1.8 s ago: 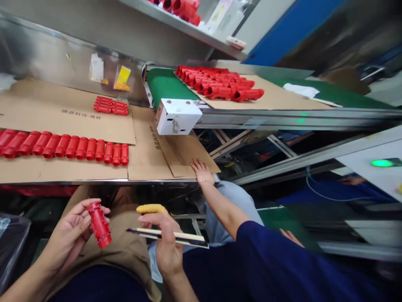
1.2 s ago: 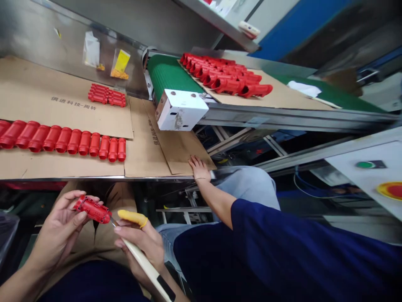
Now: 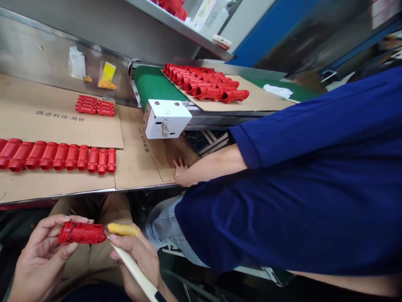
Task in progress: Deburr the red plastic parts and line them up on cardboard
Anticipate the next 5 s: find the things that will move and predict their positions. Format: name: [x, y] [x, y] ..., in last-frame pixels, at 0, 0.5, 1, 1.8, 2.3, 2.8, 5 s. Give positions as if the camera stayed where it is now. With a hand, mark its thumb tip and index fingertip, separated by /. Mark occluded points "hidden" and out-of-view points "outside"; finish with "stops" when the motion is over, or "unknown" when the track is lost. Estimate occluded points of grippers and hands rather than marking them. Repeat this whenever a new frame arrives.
cream utility knife: [136, 271] [139, 293] [139, 270] [136, 278] [175, 248] [161, 270] hidden
red plastic tube part: [83, 233] [91, 226] [88, 230] [90, 230] [93, 222] [97, 216] [122, 158]
left hand: [79, 233]/[69, 220] [88, 223]/[80, 214] [88, 234]/[72, 223] [87, 234]/[75, 220] [87, 220]/[81, 207] [94, 211]/[91, 201] unknown
right hand: [113, 251]/[110, 241] [106, 281]/[100, 270] [117, 247]/[115, 233] [119, 251]/[113, 237] [146, 221]/[141, 220] [120, 257]/[117, 241] unknown

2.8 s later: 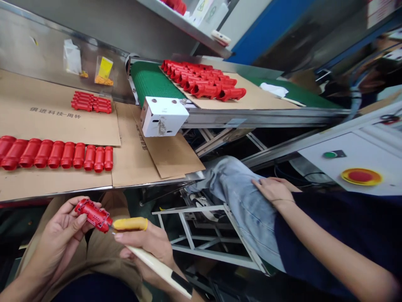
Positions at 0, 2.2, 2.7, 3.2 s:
cream utility knife: [156, 266] hidden hidden [135, 241]
red plastic tube part: [94, 215] [119, 157] stops
red plastic tube part: [82, 106] hidden hidden [94, 235]

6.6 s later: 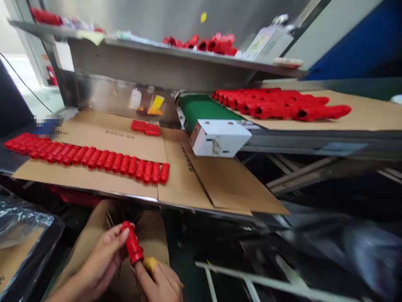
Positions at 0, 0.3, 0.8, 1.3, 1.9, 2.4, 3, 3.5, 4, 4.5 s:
red plastic tube part: [132, 243] [116, 247] [116, 246] [118, 255] [120, 254] [120, 256] [114, 241] [115, 242] [114, 243] [119, 248]
left hand: [127, 227]/[134, 229] [117, 234]/[117, 223] [115, 237]/[116, 224] [124, 240]/[131, 240] [128, 239]/[134, 239] [128, 242]/[134, 242] [117, 242]/[106, 231] [118, 244]/[107, 232] [116, 245]/[107, 233] [118, 242]/[113, 228]

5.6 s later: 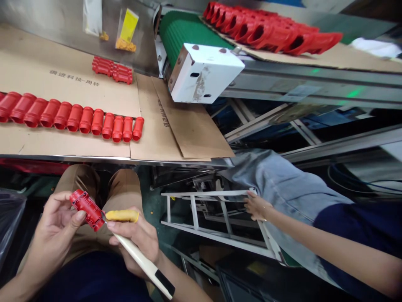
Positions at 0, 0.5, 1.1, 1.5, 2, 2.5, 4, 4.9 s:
cream utility knife: [141, 258] [136, 272] [133, 261] [135, 263] [139, 265] [153, 248] [145, 260] [136, 269]
red plastic tube part: [87, 210] [90, 213] [92, 217] [92, 218] [94, 220] [96, 222] [82, 217] [80, 221]
left hand: [84, 208]/[75, 198] [87, 207]/[81, 199] [95, 222]/[91, 215] [95, 223]/[91, 216] [93, 224]/[90, 214] [92, 219]/[87, 202] [90, 218]/[85, 205] [94, 223]/[81, 213]
right hand: [111, 237]/[108, 227] [111, 244]/[105, 233] [105, 235]/[101, 224] [107, 237]/[102, 226] [107, 242]/[105, 227] [124, 233]/[120, 221] [111, 233]/[107, 227] [113, 234]/[106, 221]

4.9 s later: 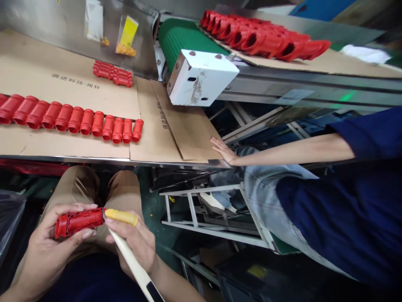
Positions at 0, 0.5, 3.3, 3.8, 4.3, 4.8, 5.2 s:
cream utility knife: [134, 268] [134, 268] hidden [194, 201] [143, 219] [141, 223] [136, 226]
red plastic tube part: [79, 222] [79, 221] [145, 134] stops
red plastic tube part: [103, 72] [103, 72] [127, 44] [116, 101] [100, 210] [96, 217] [92, 225]
left hand: [93, 223]/[81, 212] [95, 224]/[82, 212] [121, 67]/[113, 66] [104, 116]/[106, 112] [89, 210]/[85, 211] [83, 207]/[79, 221] [95, 220]/[104, 220]

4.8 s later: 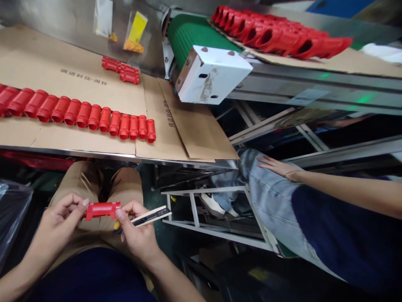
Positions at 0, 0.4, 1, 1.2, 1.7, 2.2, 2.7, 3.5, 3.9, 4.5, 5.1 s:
cream utility knife: [146, 218] [140, 221] [147, 243] [139, 231] [130, 269] [140, 257] [141, 251] [156, 222] [143, 254] [141, 261] [140, 255]
red plastic tube part: [102, 211] [98, 218] [99, 210] [96, 209] [95, 210] [90, 205] [91, 206] [93, 205] [94, 206] [94, 205] [88, 202]
left hand: [89, 200]/[84, 214] [101, 213]/[109, 214] [84, 207]/[88, 199] [92, 215]/[86, 196] [96, 200]/[90, 190] [88, 196]/[89, 188] [91, 198]/[92, 189] [91, 196]/[88, 190] [95, 197]/[93, 188] [95, 196]/[94, 188] [89, 202]/[79, 194]
right hand: [116, 208]/[118, 218] [109, 215]/[114, 226] [115, 219]/[116, 225] [105, 223]/[110, 225] [96, 236]/[98, 236] [109, 242]/[104, 232] [107, 241]/[104, 231] [129, 210]/[128, 205] [110, 241]/[104, 229] [108, 238]/[103, 231] [113, 229]/[110, 219]

